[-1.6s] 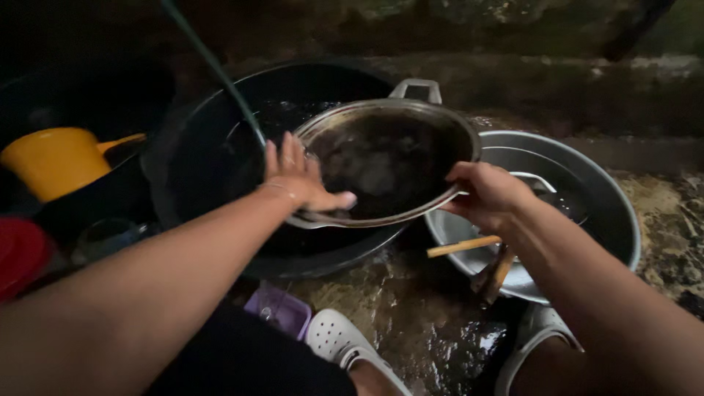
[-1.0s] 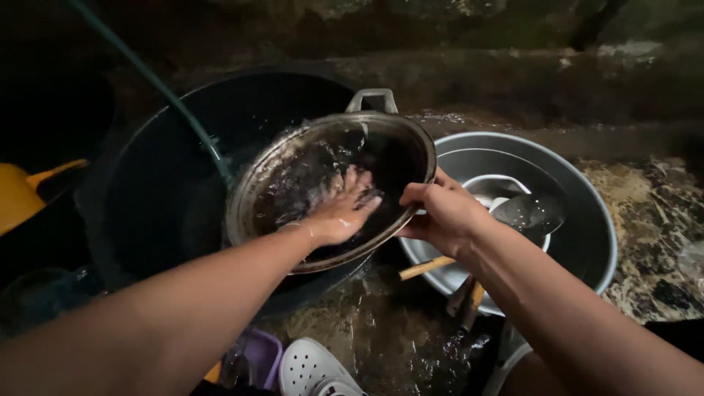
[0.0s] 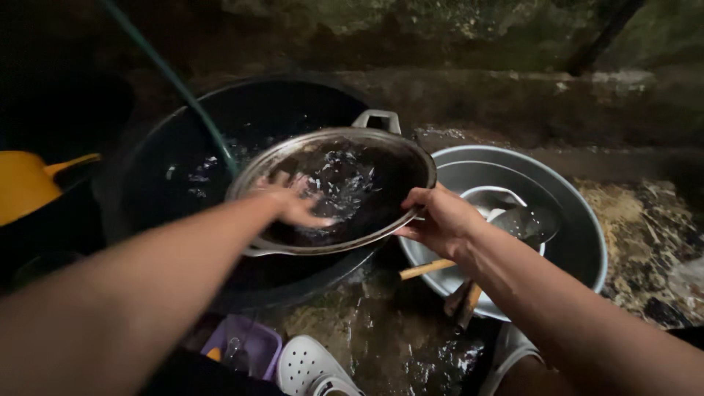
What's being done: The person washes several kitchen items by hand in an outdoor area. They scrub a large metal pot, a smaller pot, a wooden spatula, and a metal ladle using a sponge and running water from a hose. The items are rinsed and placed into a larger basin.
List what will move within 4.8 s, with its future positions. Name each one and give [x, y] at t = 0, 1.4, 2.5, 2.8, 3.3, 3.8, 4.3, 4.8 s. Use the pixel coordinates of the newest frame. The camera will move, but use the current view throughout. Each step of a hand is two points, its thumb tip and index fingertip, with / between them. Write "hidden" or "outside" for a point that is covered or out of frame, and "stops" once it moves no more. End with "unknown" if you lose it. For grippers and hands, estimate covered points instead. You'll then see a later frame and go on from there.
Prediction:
two-handled metal wok: [332, 190] [325, 185] [322, 187] [332, 183] [317, 187] [312, 184] [313, 81] [356, 147]
left hand: [326, 226]/[313, 195] [220, 201]/[229, 185] [207, 207]/[214, 187] [212, 205]/[217, 185] [214, 207]/[221, 187] [202, 200]/[212, 190] [160, 139]/[192, 147] [213, 198]/[227, 193]
right hand: [407, 202]/[405, 189] [291, 234]/[311, 203] [292, 159]/[295, 120] [286, 162]/[284, 127] [290, 239]/[289, 216] [286, 227]/[295, 228] [311, 34]/[323, 42] [398, 99]/[386, 118]

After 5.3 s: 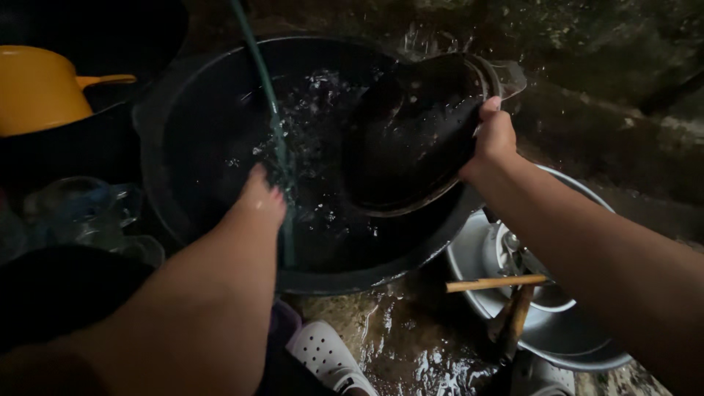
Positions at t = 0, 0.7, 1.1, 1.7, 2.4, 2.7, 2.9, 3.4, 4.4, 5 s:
two-handled metal wok: [420, 134] [494, 73] [646, 61] [625, 178] [594, 175] stops
purple plastic tub of utensils: [284, 321] [284, 321] [284, 321] [284, 321] [284, 321] [284, 321] [215, 379] [198, 394] outside outside
left hand: [260, 164]/[268, 178] [479, 134]/[430, 42] [529, 117]/[484, 50] [535, 162]/[500, 117] [115, 183]/[117, 200] [168, 327]/[143, 312] [192, 346]/[180, 320] [175, 350]/[189, 326] [327, 367]/[334, 348] [397, 386]/[411, 361]
right hand: [488, 96]/[460, 110] [588, 40]/[546, 19] outside outside [554, 151]/[537, 150] [329, 254]/[340, 219] [284, 301]/[300, 255] [273, 302]/[296, 263] [347, 303]/[350, 276] [437, 337]/[440, 318]

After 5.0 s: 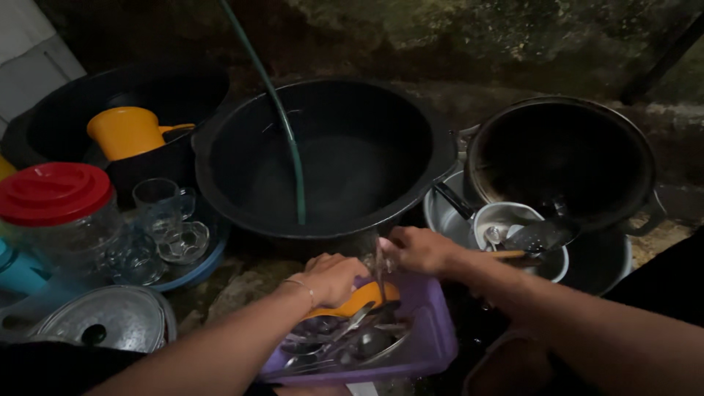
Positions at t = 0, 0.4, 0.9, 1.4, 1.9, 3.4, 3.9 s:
purple plastic tub of utensils: [361, 328] [414, 211] [352, 149] [336, 168] [369, 124] [378, 74] [422, 96]
left hand: [355, 291]/[370, 279] [388, 177]/[406, 176] [343, 158]/[339, 134] [343, 183]/[334, 157] [384, 139]/[378, 118] [355, 103]/[369, 62] [393, 103]/[418, 82]
right hand: [378, 245]/[391, 246] [463, 161]/[461, 184] [389, 140]/[385, 137] [372, 154]/[367, 153] [411, 90]/[404, 97] [423, 27]/[423, 9] [483, 65]/[485, 53]

